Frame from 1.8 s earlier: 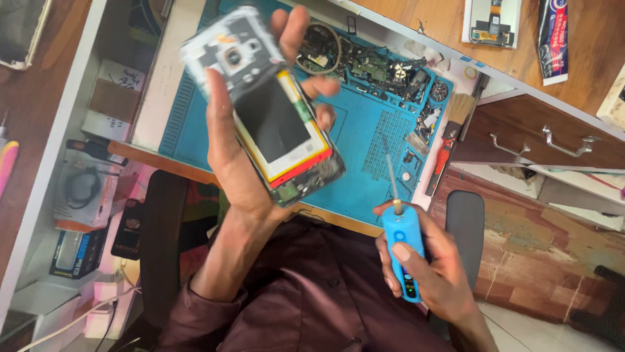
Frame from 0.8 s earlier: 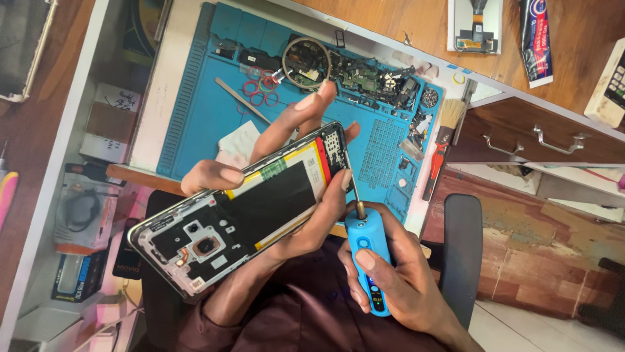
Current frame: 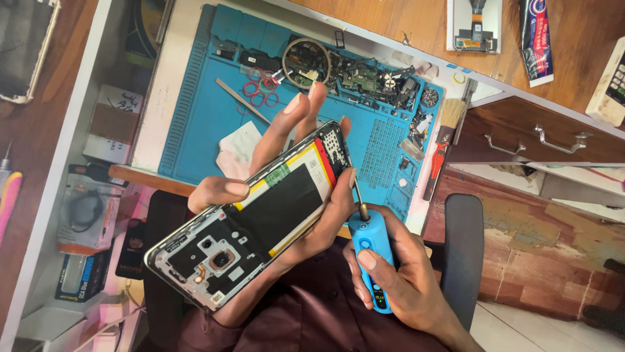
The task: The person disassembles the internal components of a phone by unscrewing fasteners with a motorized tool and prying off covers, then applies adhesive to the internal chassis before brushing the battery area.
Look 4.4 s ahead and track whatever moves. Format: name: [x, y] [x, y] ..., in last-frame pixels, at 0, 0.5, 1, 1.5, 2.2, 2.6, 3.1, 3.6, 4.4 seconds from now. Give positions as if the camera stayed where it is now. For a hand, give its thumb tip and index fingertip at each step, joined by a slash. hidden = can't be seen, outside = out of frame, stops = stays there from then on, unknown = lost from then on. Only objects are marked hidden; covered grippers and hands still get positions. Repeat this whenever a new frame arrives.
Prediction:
opened phone chassis with battery: [254, 215] [245, 211] [244, 201] [237, 189] [239, 180] [242, 181] [234, 179] [234, 181] [253, 195]
left hand: [238, 184]/[304, 99] [260, 170]/[298, 94] [326, 156]/[277, 94] [316, 148]/[287, 107] [228, 194]/[224, 141] [208, 216]/[235, 146] [188, 200]/[224, 129] [258, 175]/[315, 120] [271, 179]/[328, 125]
right hand: [364, 253]/[351, 213] [366, 264]/[352, 229] [364, 267]/[350, 235] [358, 269]/[344, 237] [365, 257]/[353, 223] [351, 262]/[340, 228] [360, 258]/[348, 225] [359, 266]/[345, 223] [365, 253]/[353, 217]

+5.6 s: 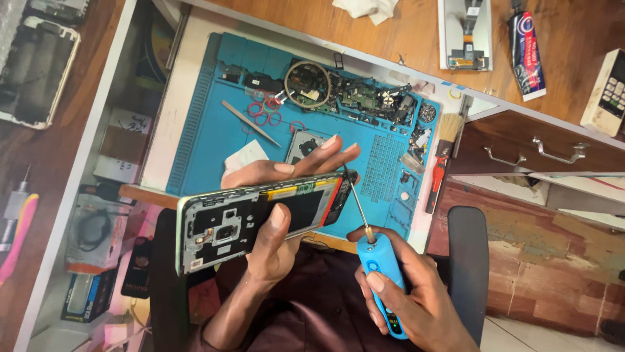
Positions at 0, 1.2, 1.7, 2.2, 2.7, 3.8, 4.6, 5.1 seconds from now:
opened phone chassis with battery: [266, 217] [366, 174] [359, 173] stops
blue motorized rotary tool: [384, 282] [434, 228] [379, 250] [372, 247] [365, 258] [422, 307] [605, 271] [571, 276]
left hand: [278, 209]/[294, 167] [362, 187]/[341, 142] [367, 180]/[384, 175] [357, 178]/[372, 169] [336, 213]/[353, 208] [324, 315]/[320, 319] [455, 263]/[484, 256] [356, 162]/[352, 153]
right hand: [370, 275]/[354, 240] [453, 201]/[425, 184] [388, 225]/[365, 205] [368, 242]/[362, 213] [361, 267]/[347, 242] [403, 319]/[393, 303] outside/[610, 218] [607, 233]/[592, 212]

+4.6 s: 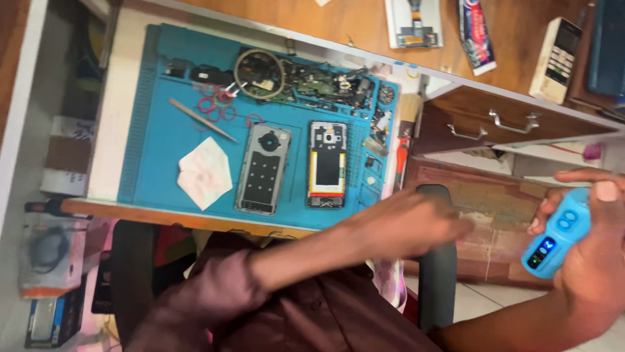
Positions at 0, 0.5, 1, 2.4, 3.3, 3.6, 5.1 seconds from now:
blue motorized rotary tool: [559, 233] [530, 240] [352, 231] [338, 252] [340, 236] [331, 236] [338, 236]
gray phone back cover: [264, 169] [264, 169] [268, 169] [213, 153] [260, 179] [263, 181] [280, 205]
left hand: [424, 241]/[449, 231] [319, 150]/[314, 141] [275, 180]/[261, 161] [197, 135]/[254, 113] [265, 170]/[300, 153] [277, 184]/[298, 156] [295, 194]/[298, 146]
right hand: [599, 178]/[561, 181] [559, 196]/[545, 177] [341, 222]/[327, 176] [318, 252]/[308, 208] [322, 234]/[321, 186] [321, 235]/[317, 185] [320, 231]/[324, 187]

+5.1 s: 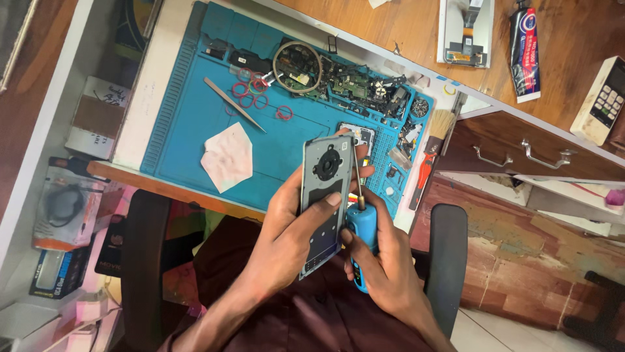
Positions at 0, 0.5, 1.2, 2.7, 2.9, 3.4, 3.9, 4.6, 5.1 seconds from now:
blue motorized rotary tool: [362, 242] [376, 233] [401, 227] [365, 196] [334, 220] [338, 249] [343, 241] [354, 237] [359, 243]
gray phone back cover: [324, 203] [332, 217] [299, 237] [284, 136] [244, 149] [243, 142] [275, 159] [289, 173] [305, 175]
left hand: [338, 194]/[346, 148] [336, 217]/[354, 154] [311, 180]/[354, 159] [230, 199]/[277, 104] [253, 134]/[274, 82] [231, 114]/[281, 93] [268, 133]/[314, 134] [297, 159]/[327, 130] [312, 171]/[340, 134]
right hand: [347, 234]/[356, 191] [367, 238]/[372, 190] [386, 238]/[388, 189] [351, 171]/[364, 141] [305, 211]/[316, 168] [324, 254]/[313, 208] [324, 238]/[322, 207] [339, 239]/[342, 191] [343, 241]/[345, 198]

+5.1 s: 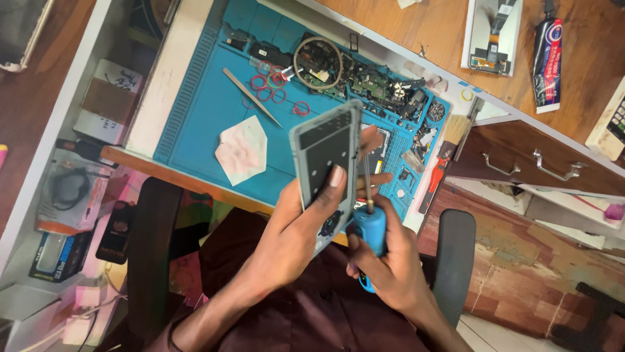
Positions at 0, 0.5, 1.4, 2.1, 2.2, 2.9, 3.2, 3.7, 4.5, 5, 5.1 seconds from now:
blue motorized rotary tool: [369, 244] [363, 239] [368, 232] [363, 218] [366, 218] [363, 230] [366, 223] [408, 204] [392, 198] [415, 212] [416, 215]
gray phone back cover: [327, 174] [332, 173] [342, 176] [332, 183] [333, 183] [325, 193] [328, 191] [262, 231] [256, 159] [305, 167] [311, 163]
left hand: [337, 170]/[363, 134] [341, 169]/[371, 154] [353, 185]/[375, 163] [344, 184]/[365, 158] [345, 183]/[368, 162] [335, 185]/[353, 152] [337, 181]/[356, 158] [283, 170]/[306, 161] [258, 147]/[215, 98] [328, 153]/[335, 126] [334, 154]/[342, 131]
right hand: [353, 242]/[356, 198] [349, 239]/[362, 191] [354, 226]/[358, 199] [351, 216]/[355, 191] [351, 215]/[356, 193] [349, 232]/[353, 202] [350, 218]/[352, 193] [392, 183]/[400, 157] [378, 177]/[384, 153] [423, 184]/[410, 163] [427, 189]/[413, 166]

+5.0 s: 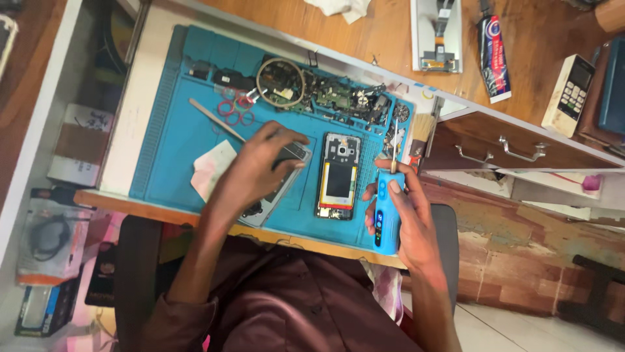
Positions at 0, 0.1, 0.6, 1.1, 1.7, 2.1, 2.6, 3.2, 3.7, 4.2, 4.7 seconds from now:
blue motorized rotary tool: [389, 211] [393, 214] [364, 228] [363, 232] [361, 230] [417, 218] [596, 143] [582, 60] [571, 71] [534, 87] [534, 87]
metal tweezers: [219, 121] [219, 121] [219, 121] [219, 121] [219, 121] [219, 121] [219, 121] [219, 121] [219, 121] [224, 126] [203, 133]
left hand: [300, 165]/[303, 140] [307, 165]/[311, 143] [355, 151]/[369, 151] [359, 145]/[369, 155] [345, 141]/[358, 143] [366, 134]/[377, 137] [482, 192]/[481, 164] [454, 206]/[461, 199] [224, 151]/[236, 130] [225, 123]/[222, 117] [163, 147]/[155, 138]
right hand: [392, 184]/[379, 165] [395, 189]/[381, 167] [350, 209]/[348, 187] [341, 217]/[353, 189] [335, 222]/[350, 191] [403, 193]/[404, 173] [568, 128]/[619, 97] [546, 66]/[583, 43] [551, 74]/[576, 55] [321, 197]/[358, 155] [342, 186]/[360, 156]

